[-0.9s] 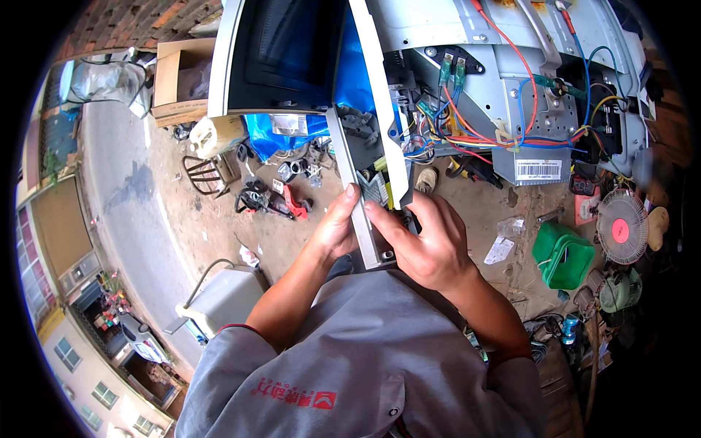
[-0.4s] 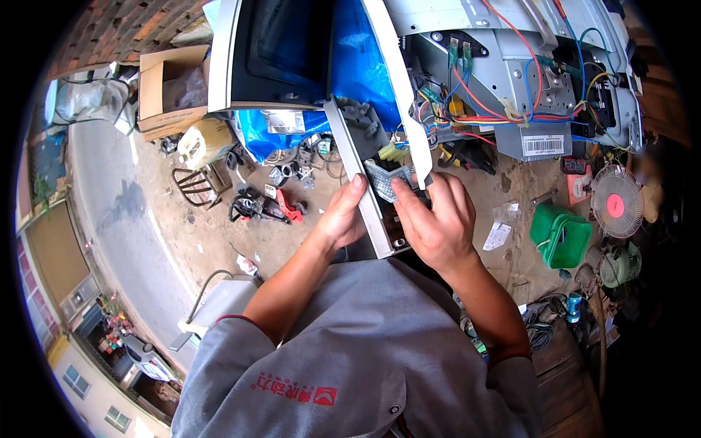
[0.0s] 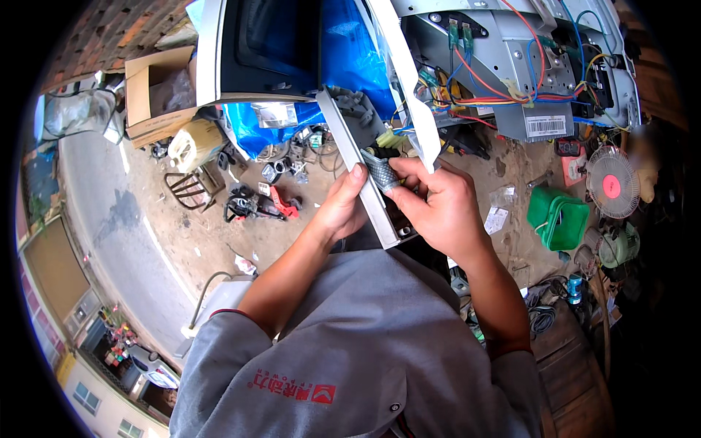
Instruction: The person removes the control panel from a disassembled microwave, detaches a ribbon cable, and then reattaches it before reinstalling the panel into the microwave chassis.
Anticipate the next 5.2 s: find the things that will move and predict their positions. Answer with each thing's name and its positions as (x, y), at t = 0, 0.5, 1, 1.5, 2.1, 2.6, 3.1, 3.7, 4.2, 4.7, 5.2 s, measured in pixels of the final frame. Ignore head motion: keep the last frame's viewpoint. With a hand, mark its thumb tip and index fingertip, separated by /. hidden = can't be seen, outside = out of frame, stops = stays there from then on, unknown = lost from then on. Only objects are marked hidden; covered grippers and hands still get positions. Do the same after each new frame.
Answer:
silver microwave control panel with circuit board: (370, 166) (368, 164) (364, 166) (366, 168) (365, 175) (360, 174) (363, 179) (359, 178) (359, 176) (359, 173) (363, 170)
gray-green flat ribbon cable: (379, 171) (380, 170) (382, 171) (403, 179) (415, 179) (415, 179) (415, 179) (420, 177) (419, 176) (401, 176) (367, 174)
left hand: (352, 164)/(388, 162) (352, 151)/(388, 155) (350, 152)/(392, 161) (362, 167)/(376, 161) (372, 174)/(374, 176) (377, 181)/(351, 174) (383, 190)/(374, 165) (396, 172)/(382, 162) (392, 181)/(381, 170) (394, 196)/(370, 162) (367, 179)/(360, 163)
right hand: (399, 188)/(395, 164) (400, 182)/(389, 163) (395, 184)/(382, 162) (415, 186)/(410, 156) (429, 185)/(409, 176) (425, 182)/(406, 174) (424, 185)/(407, 178) (422, 185)/(404, 176) (422, 185)/(404, 176) (423, 186)/(404, 177) (425, 186)/(408, 181)

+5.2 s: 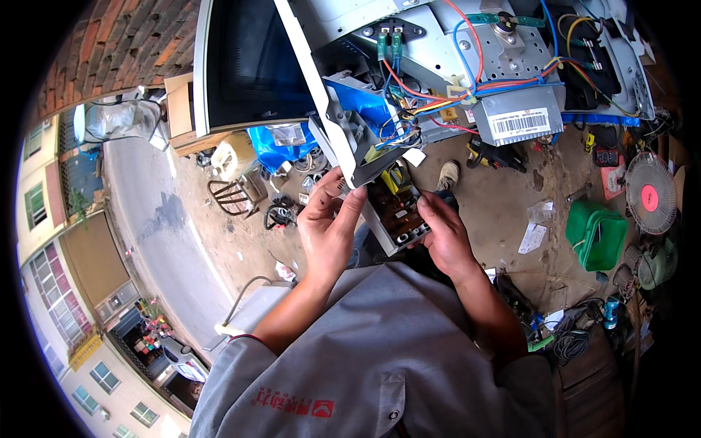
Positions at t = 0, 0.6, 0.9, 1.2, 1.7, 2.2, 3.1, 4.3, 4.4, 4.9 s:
silver microwave control panel with circuit board: (375, 184) (377, 183) (384, 176) (390, 168) (371, 166) (375, 166) (375, 166) (378, 164) (378, 169) (372, 168)
gray-green flat ribbon cable: (348, 188) (355, 190) (358, 186) (361, 180) (375, 180) (381, 190) (380, 195) (387, 182) stops
left hand: (358, 193)/(354, 178) (358, 198)/(361, 200) (365, 196)/(363, 189) (370, 190)/(368, 187) (382, 194)/(381, 189) (386, 207)/(385, 193) (382, 214)/(382, 200) (370, 196)/(367, 176) (374, 195)/(371, 173) (393, 176)/(397, 169)
right hand: (424, 200)/(410, 195) (426, 197)/(411, 195) (419, 202)/(415, 197) (424, 207)/(429, 203) (387, 258)/(404, 246) (361, 291)/(402, 275) (359, 301)/(395, 282) (450, 188)/(451, 179) (445, 193)/(444, 178) (418, 178)/(415, 173)

